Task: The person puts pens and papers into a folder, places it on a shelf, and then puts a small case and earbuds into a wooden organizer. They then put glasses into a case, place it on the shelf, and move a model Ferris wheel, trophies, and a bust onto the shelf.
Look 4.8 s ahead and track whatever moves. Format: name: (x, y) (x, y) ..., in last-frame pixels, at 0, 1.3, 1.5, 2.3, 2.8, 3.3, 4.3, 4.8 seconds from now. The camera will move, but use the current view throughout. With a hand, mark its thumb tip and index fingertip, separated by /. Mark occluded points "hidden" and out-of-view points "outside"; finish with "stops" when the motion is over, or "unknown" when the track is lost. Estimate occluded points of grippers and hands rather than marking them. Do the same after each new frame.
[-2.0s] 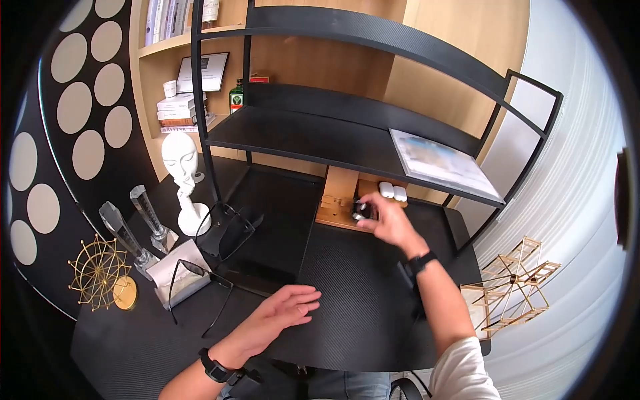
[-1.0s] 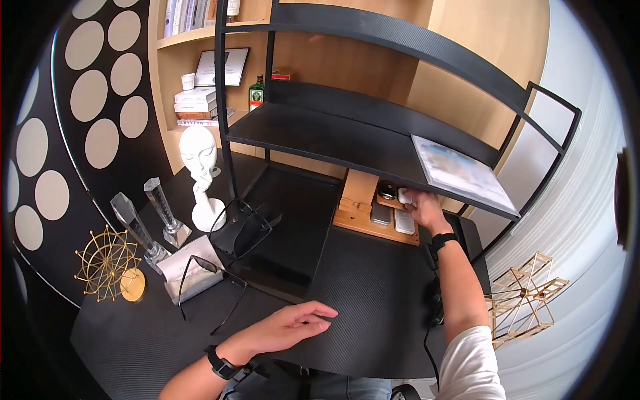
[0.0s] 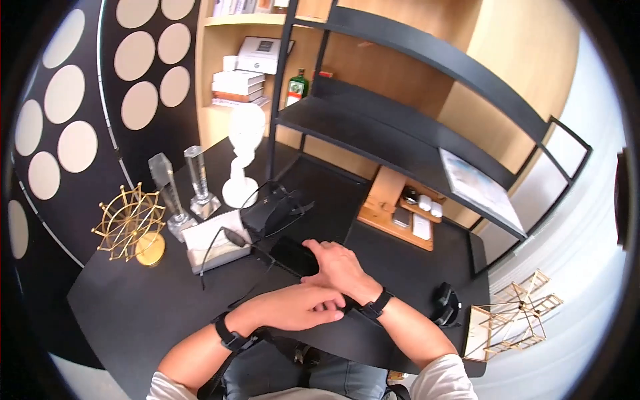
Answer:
black smartphone: (294, 256) (383, 182) (387, 183) stops
round clear-lens eyeglasses: (274, 205) (274, 205) (274, 205) (274, 205) (279, 200) (308, 248) (364, 218) (371, 196)
black leather glasses pouch: (271, 214) (271, 214) (271, 214) (271, 214) (271, 214) (271, 214) (288, 205) (302, 241)
left hand: (339, 315)/(342, 306) (337, 325)/(340, 313) (334, 325)/(338, 311) (325, 316)/(327, 302) (234, 224)/(234, 217) (269, 224)/(282, 215) (287, 220)/(272, 207) (286, 203)/(306, 205)
right hand: (308, 280)/(308, 242) (378, 183)/(406, 173) (384, 187)/(408, 177) (337, 216)/(337, 198) (307, 216)/(308, 209) (342, 225)/(338, 223) (385, 218)/(391, 220) (402, 206)/(407, 209)

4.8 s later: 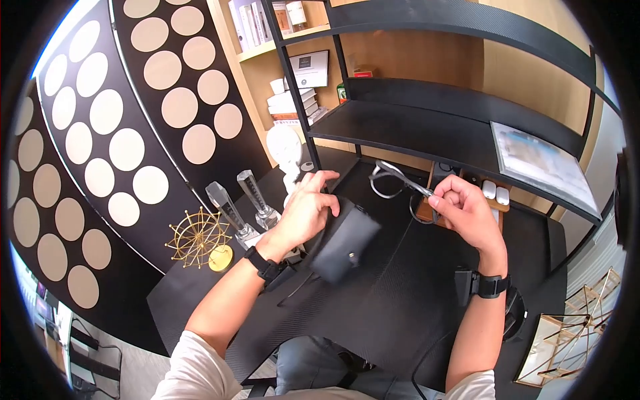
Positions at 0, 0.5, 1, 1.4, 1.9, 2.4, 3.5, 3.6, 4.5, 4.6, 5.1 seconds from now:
round clear-lens eyeglasses: (404, 192) (346, 191) (377, 190) (329, 201) (319, 225) (332, 228) hidden hidden hidden hidden hidden
black leather glasses pouch: (345, 245) (356, 272) (362, 227) (353, 237) (350, 241) (359, 236) (359, 212) (360, 210) (356, 219) (362, 221) (364, 258)
left hand: (317, 210)/(334, 210) (358, 226)/(357, 222) (320, 209)/(338, 206) (300, 210)/(320, 216) (300, 216)/(307, 241) (314, 217)/(333, 223) (292, 204)/(318, 201) (299, 211)/(316, 196) (314, 224)/(304, 190) (317, 226)/(312, 198) (331, 238)/(330, 213)
right hand: (429, 200)/(437, 202) (377, 212)/(386, 213) (391, 205)/(403, 203) (375, 225)/(377, 215) (367, 240)/(370, 235) (387, 240)/(386, 235) (361, 228)/(382, 178) (364, 220)/(379, 184) (396, 205)/(381, 225) (375, 220)/(350, 251) (371, 227)/(356, 238)

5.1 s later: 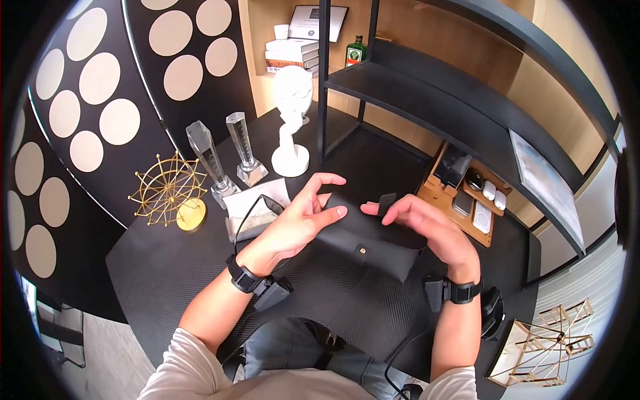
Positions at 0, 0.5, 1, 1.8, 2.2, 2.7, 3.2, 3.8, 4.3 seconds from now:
black leather glasses pouch: (370, 238) (370, 213) (352, 201) (337, 187) (374, 201) (399, 208) (360, 151) (362, 143) (367, 141)
left hand: (344, 211)/(345, 181) (347, 204)/(360, 198) (337, 190)/(355, 197) (344, 212)/(346, 192) (344, 208)/(317, 159) (372, 233)/(392, 198) (364, 184)/(364, 161) (356, 165)/(363, 145) (366, 173)/(369, 154)
right hand: (412, 212)/(385, 220) (385, 220)/(387, 181) (374, 230)/(363, 207) (370, 241)/(358, 231) (390, 210)/(393, 188) (402, 208)/(413, 187) (401, 222)/(403, 200) (395, 233)/(394, 210) (397, 233)/(395, 210)

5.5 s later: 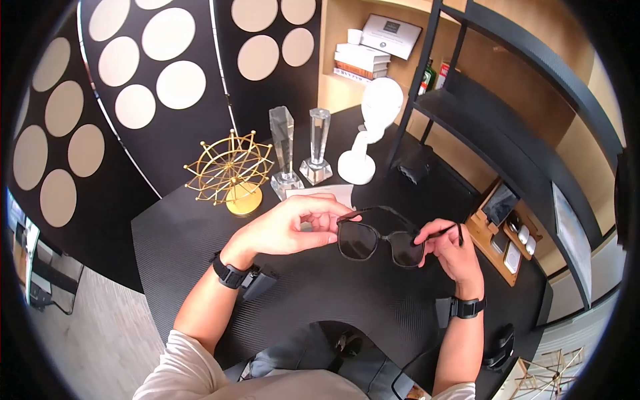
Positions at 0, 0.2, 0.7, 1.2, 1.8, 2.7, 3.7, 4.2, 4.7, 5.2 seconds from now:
black sunglasses: (382, 243) (377, 250) (369, 256) (400, 214) (383, 221) (370, 237) (372, 245) (372, 240) (370, 240) (374, 236)
gray glasses case with white lining: (322, 197) (322, 197) (322, 197) (322, 212) (373, 242) (376, 237) stops
left hand: (335, 238)/(353, 219) (336, 240)/(346, 232) (344, 245)/(336, 241) (285, 234)/(286, 217) (336, 228)/(341, 229) (341, 219)/(343, 214) (357, 224)/(363, 225) (355, 221)/(362, 223) (350, 216)/(361, 213) (334, 197)/(365, 212)
right hand: (430, 235)/(420, 236) (413, 243)/(407, 238) (405, 247)/(405, 247) (423, 231)/(430, 231) (412, 234)/(417, 229) (391, 268)/(396, 251) (407, 230)/(407, 211) (395, 263)/(406, 202) (402, 238)/(404, 206) (408, 230)/(403, 215)

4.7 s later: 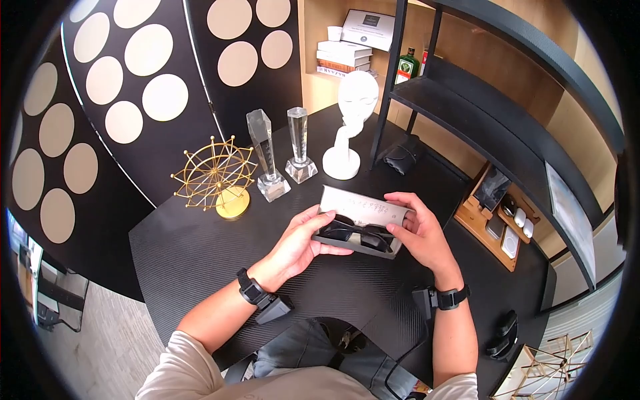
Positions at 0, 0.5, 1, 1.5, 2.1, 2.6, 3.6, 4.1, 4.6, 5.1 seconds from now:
gray glasses case with white lining: (360, 223) (360, 226) (360, 226) (404, 226) (423, 173) (426, 163) (430, 167) (424, 168) stops
black headphones: (503, 335) (503, 335) (503, 335) (503, 335) (503, 335) (503, 335) (503, 335) (508, 333) (543, 277) (536, 274)
left hand: (330, 211)/(343, 207) (312, 193)/(347, 206) (338, 221)/(342, 206) (402, 250)/(410, 209) (434, 202)/(428, 170) (437, 186)/(435, 156) (445, 189)/(444, 166) (462, 283)/(463, 287) (441, 246)/(443, 255) (430, 239)/(432, 247)
right hand: (386, 229)/(385, 197) (391, 221)/(385, 206) (388, 237)/(385, 208) (434, 220)/(434, 204) (466, 220)/(463, 208) (458, 226)/(455, 212) (484, 334)/(492, 320) (488, 350)/(510, 337) (539, 287)/(551, 284) (524, 284)/(537, 278)

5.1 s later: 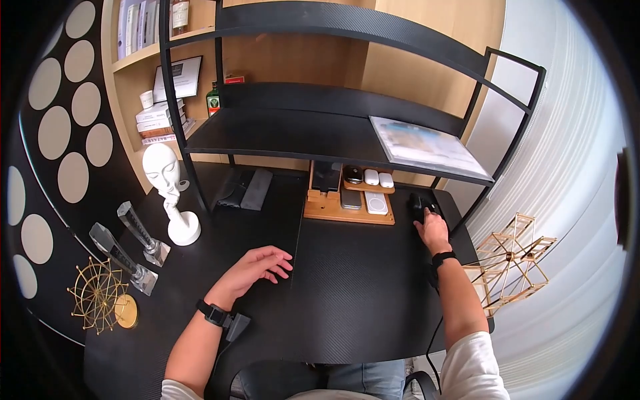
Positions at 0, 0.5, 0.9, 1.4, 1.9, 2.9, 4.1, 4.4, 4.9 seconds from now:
left hand: (279, 255)/(289, 259) (275, 258)/(282, 260) (270, 254)/(277, 259) (272, 254)/(280, 260) (268, 250)/(276, 255) stops
right hand: (415, 224)/(426, 211) (394, 244)/(397, 238) (506, 321)/(512, 320) (528, 312)/(539, 287) (487, 339)/(484, 331) (513, 310)/(523, 291) (525, 296)/(533, 276) (497, 309)/(520, 298) (477, 302)/(513, 291)

